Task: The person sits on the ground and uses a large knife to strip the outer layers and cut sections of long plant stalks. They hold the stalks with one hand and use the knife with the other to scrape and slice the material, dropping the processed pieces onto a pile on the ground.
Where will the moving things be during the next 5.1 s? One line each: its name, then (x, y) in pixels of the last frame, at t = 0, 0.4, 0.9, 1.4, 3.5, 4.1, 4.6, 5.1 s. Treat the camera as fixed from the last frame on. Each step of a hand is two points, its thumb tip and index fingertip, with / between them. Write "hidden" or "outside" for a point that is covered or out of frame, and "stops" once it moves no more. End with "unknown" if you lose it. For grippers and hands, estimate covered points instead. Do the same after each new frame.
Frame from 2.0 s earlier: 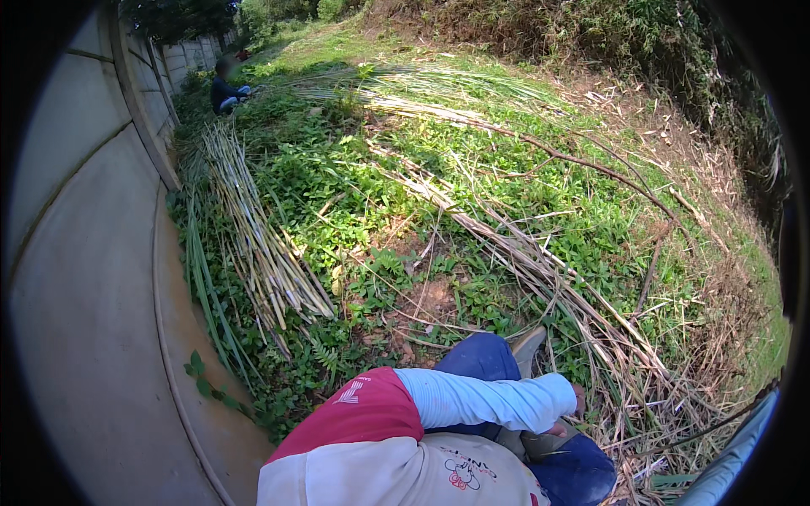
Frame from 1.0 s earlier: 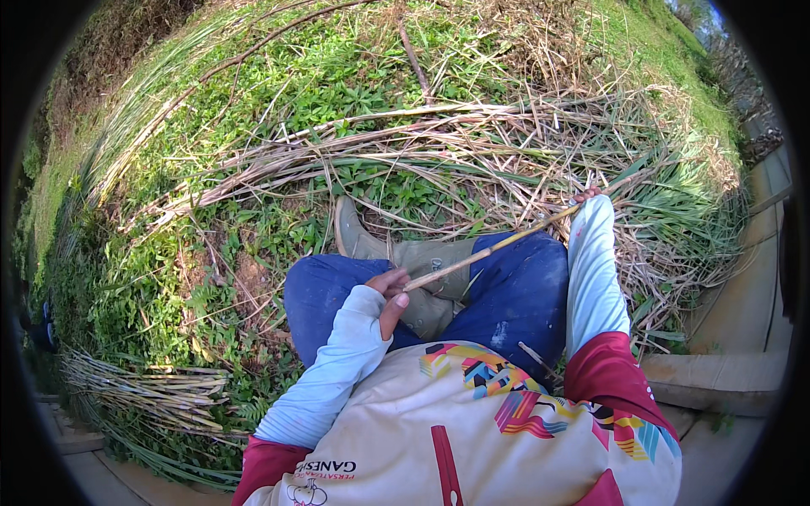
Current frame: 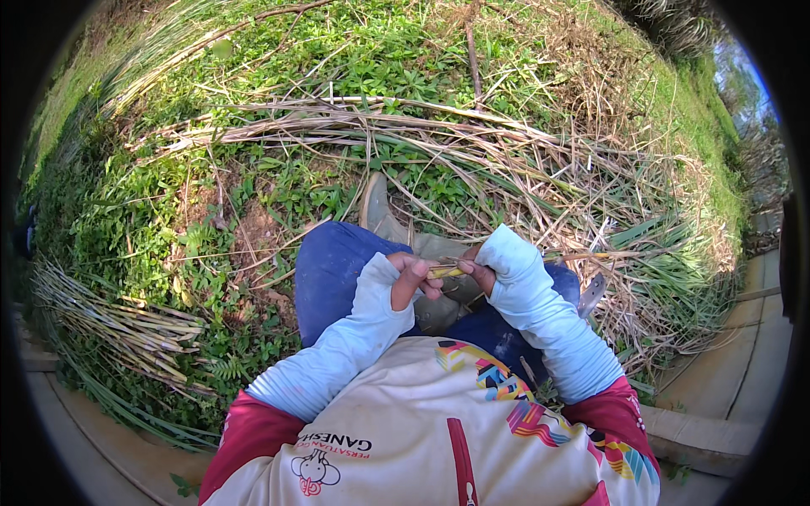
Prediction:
long yellow plant stalk: (557, 258) (541, 253) hidden hidden (550, 242) (546, 247) (522, 236) (534, 226)
left hand: (420, 260)/(429, 270) (434, 262)/(438, 271) (430, 242)/(436, 253) (435, 231)/(440, 231) (432, 226)/(416, 243) (441, 244)/(430, 241) (440, 236)/(429, 247) (434, 231)/(418, 249)
right hand: (462, 271)/(468, 261) (460, 252)/(465, 246) (449, 241)/(450, 241) (450, 232)/(459, 219) (484, 253)/(495, 231) (475, 248)/(484, 243) (539, 207)/(545, 208) (476, 246)/(472, 233)

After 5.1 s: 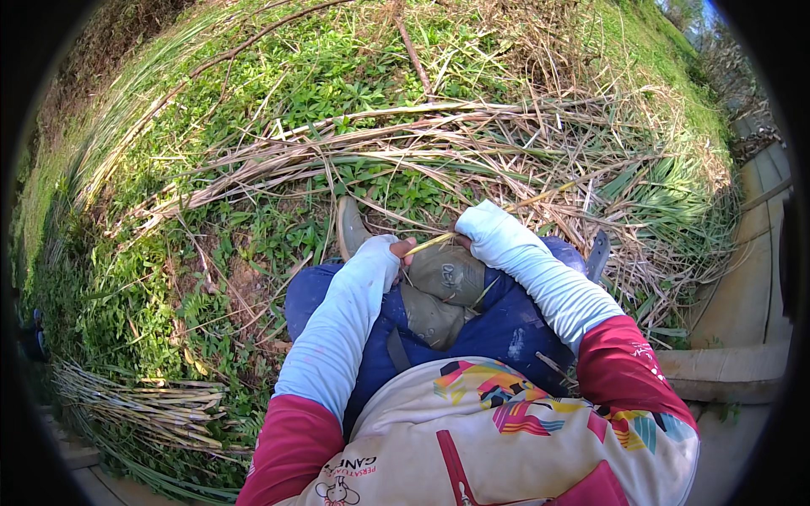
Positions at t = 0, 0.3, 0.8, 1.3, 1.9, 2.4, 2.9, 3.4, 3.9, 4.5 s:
long yellow plant stalk: (516, 206) (516, 210) (521, 209) (523, 214) (486, 223) (530, 226) (556, 210) (620, 223) (623, 222) (617, 218)
large steel knife: (597, 257) (597, 257) (597, 257) (597, 257) (597, 257) (592, 264) (590, 270) (635, 262) (595, 239) (584, 243)
left hand: (416, 240)/(404, 263) (422, 249)/(402, 269) (422, 247)/(403, 270) (423, 252)/(404, 274) (419, 247)/(406, 269) (418, 267)/(415, 271) (460, 244)/(455, 253) (568, 246)/(567, 254) (570, 252)/(567, 255) (551, 253)/(550, 258)
right hand: (462, 245)/(454, 232) (457, 249)/(454, 238) (457, 249)/(456, 240) (459, 249)/(462, 239) (490, 202)/(494, 194) (575, 292)/(581, 288) (559, 311)/(572, 312) (591, 302)/(600, 302) (591, 307)/(597, 303) (588, 309)/(596, 305)

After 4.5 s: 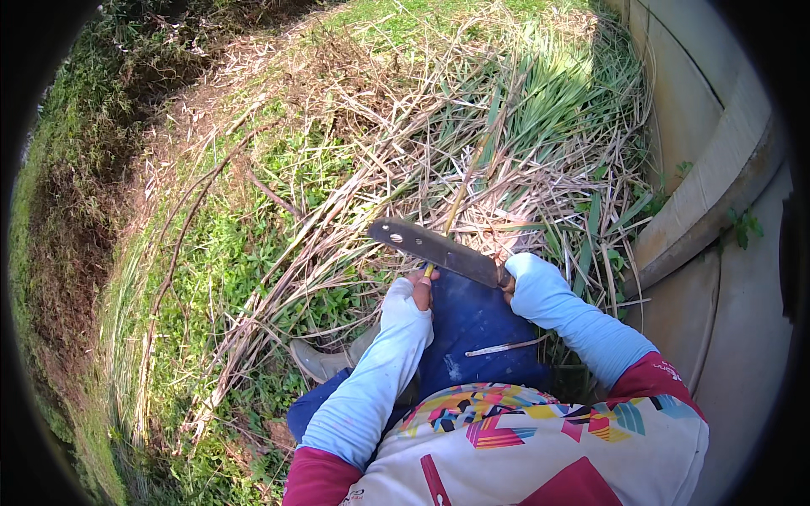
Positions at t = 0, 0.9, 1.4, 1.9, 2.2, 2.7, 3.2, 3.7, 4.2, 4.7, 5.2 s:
long yellow plant stalk: (461, 196) (460, 221) (445, 219) (465, 197) (465, 218) (474, 225) (464, 222) (470, 233) (477, 229) (467, 226) (449, 249)
large steel knife: (439, 250) (440, 262) (429, 280) (441, 261) (499, 188) (512, 180) (426, 269) (454, 266) (469, 250) (522, 176) (519, 161)
left hand: (424, 280)/(434, 280) (395, 347)/(402, 311) (410, 328)/(412, 320) (422, 278)/(422, 276) (419, 297)/(426, 306) (417, 316)/(425, 320) (411, 321)/(421, 323) (414, 336)/(422, 336) (439, 301)/(447, 314) (415, 334)/(421, 333) (371, 390)/(372, 379)
right hand: (506, 285)/(514, 274) (513, 278)/(514, 264) (498, 297)/(505, 289) (503, 299)/(510, 287) (530, 245)/(536, 234) (529, 249)/(535, 235) (503, 285)/(502, 274) (523, 286)/(526, 278) (527, 286)/(530, 274) (543, 231)/(548, 223) (539, 204)/(546, 197)

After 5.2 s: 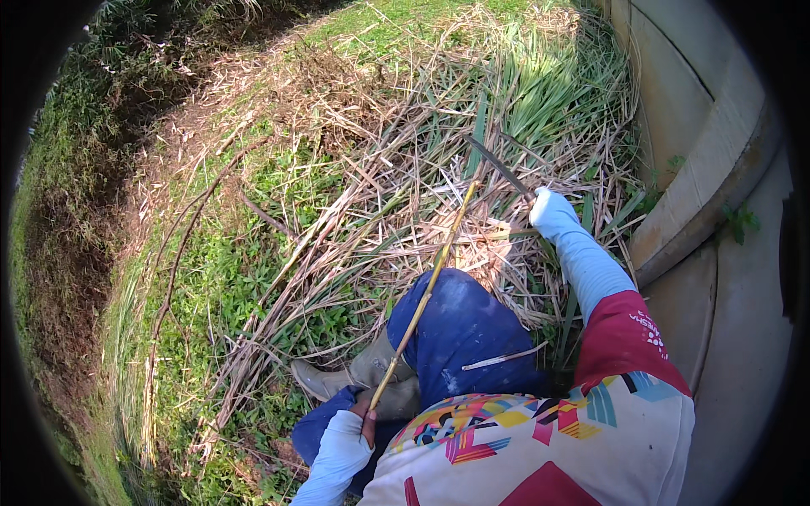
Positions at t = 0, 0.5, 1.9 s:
large steel knife: (502, 170) (452, 236) (451, 261)
left hand: (371, 411)/(371, 399) (359, 410)/(361, 388) (384, 390)/(409, 393)
right hand: (527, 210)/(533, 203) (505, 256)/(508, 249) (506, 290)/(513, 279)

